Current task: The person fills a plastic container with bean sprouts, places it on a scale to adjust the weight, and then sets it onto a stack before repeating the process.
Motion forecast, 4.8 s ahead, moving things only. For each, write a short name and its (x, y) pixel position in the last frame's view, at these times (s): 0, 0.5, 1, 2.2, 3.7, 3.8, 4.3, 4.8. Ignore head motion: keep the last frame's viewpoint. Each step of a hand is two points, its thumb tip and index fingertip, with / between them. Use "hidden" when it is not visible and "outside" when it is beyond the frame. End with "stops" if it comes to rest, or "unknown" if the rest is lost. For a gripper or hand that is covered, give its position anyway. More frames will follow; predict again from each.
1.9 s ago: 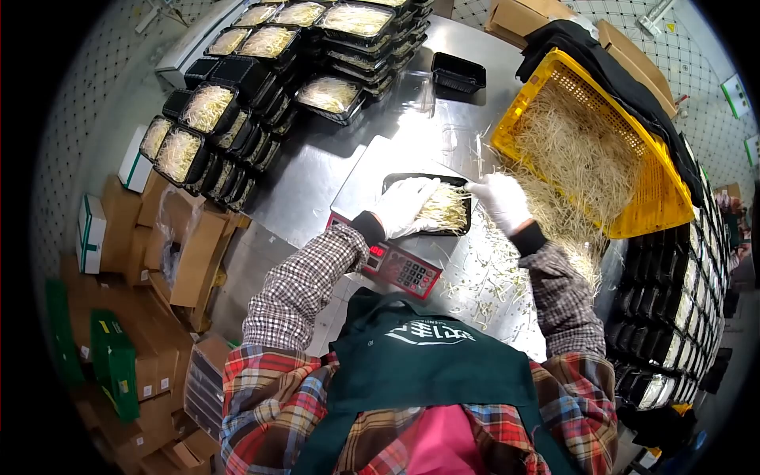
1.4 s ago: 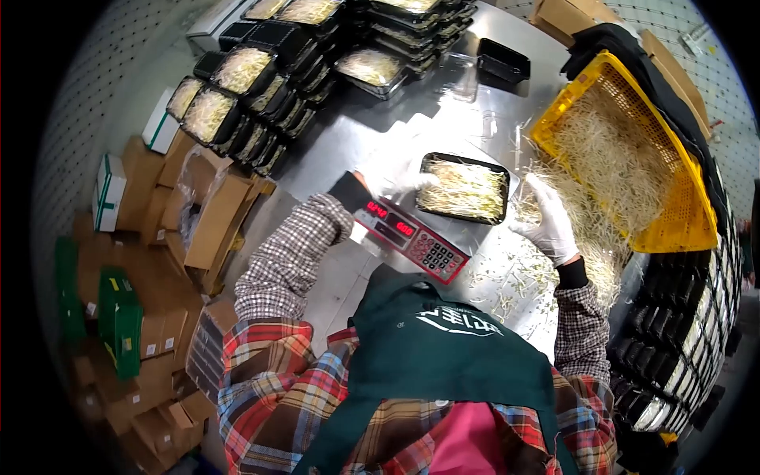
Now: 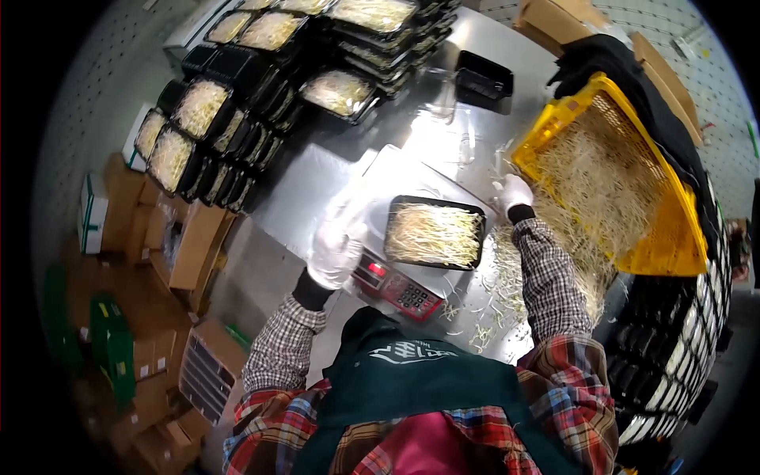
black tray filled with bean sprouts: (435, 233) (435, 233) (437, 234) (371, 144) (340, 70) stops
black plastic tray: (483, 77) (483, 77) (483, 77) (483, 77) (485, 78) (486, 79) (444, 175) (424, 199)
clear plastic lid: (435, 94) (435, 94) (437, 226) (379, 141) (338, 67) stops
left hand: (365, 228)/(366, 195) (344, 219)/(330, 177) (395, 201)/(401, 192) (313, 175)/(309, 158) (473, 89)/(472, 89) (480, 88)/(478, 87) (433, 203)/(441, 199) (532, 266)/(556, 224)
right hand: (495, 184)/(501, 183) (560, 172)/(562, 157) (476, 211)/(478, 199) (404, 179)/(411, 178) (508, 372)/(512, 366) (516, 364)/(522, 360) (564, 310)/(584, 277) (542, 321)/(546, 306)

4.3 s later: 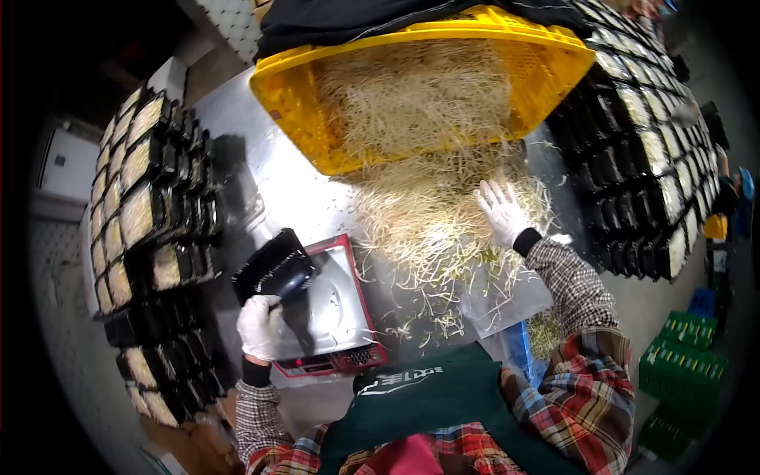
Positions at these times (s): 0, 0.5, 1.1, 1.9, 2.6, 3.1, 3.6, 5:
black plastic tray: (273, 268) (284, 294) (284, 294) (284, 294) (284, 294) (284, 294) (284, 291) (316, 314)
bunch of bean sprouts: hidden hidden (406, 201) (412, 207) (392, 214) (391, 232) (414, 181) (308, 326)
left hand: (275, 305)/(274, 300) (394, 263)/(368, 216) (394, 225)/(375, 174) (391, 218)/(384, 199) (414, 279)/(395, 254) (418, 294)/(408, 274) (260, 312)/(243, 299) (269, 361)/(254, 326)
right hand: (493, 236)/(480, 193) (479, 269)/(469, 255) (423, 209)/(400, 163) (436, 191)/(417, 176) (420, 216)/(407, 189) (405, 247)/(383, 192) (424, 203)/(416, 187) (331, 296)/(304, 294)

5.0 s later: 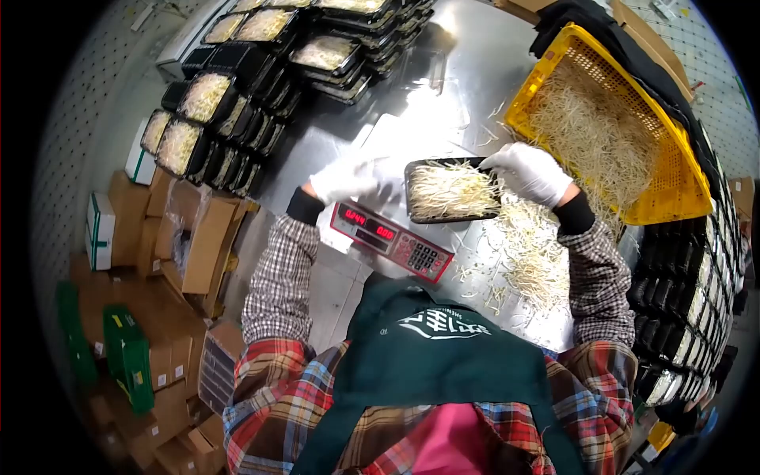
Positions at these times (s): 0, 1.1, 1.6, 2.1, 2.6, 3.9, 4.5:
left hand: (388, 184)/(402, 148) (458, 190)/(463, 164) (457, 194)/(473, 169) (456, 191)/(474, 170) (428, 170)/(429, 149) (458, 178)/(461, 166) (532, 304)/(561, 261)
right hand: (501, 183)/(482, 163) (496, 180)/(490, 159) (514, 219)/(537, 192) (551, 207)/(547, 200) (455, 186)/(442, 149) (465, 199)/(471, 173) (552, 299)/(575, 274)

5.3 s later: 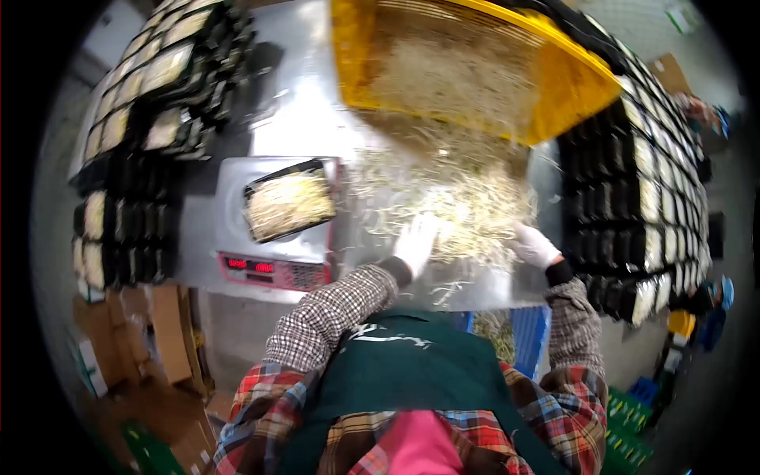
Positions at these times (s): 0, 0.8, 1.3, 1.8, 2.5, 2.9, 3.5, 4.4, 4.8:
left hand: (425, 246)/(434, 221) (281, 207)/(268, 172) (266, 234)/(255, 176) (239, 208)/(234, 182) (283, 216)/(265, 174) (272, 194)/(255, 174) (241, 203)/(240, 183) (212, 236)/(209, 226) (241, 214)/(242, 196)
right hand: (508, 241)/(508, 232) (300, 187)/(290, 168) (436, 175)/(434, 169) (391, 155)/(384, 145) (367, 162)/(369, 151) (274, 199)/(270, 160) (291, 180)/(284, 167) (289, 211)/(265, 183) (336, 194)/(332, 143)

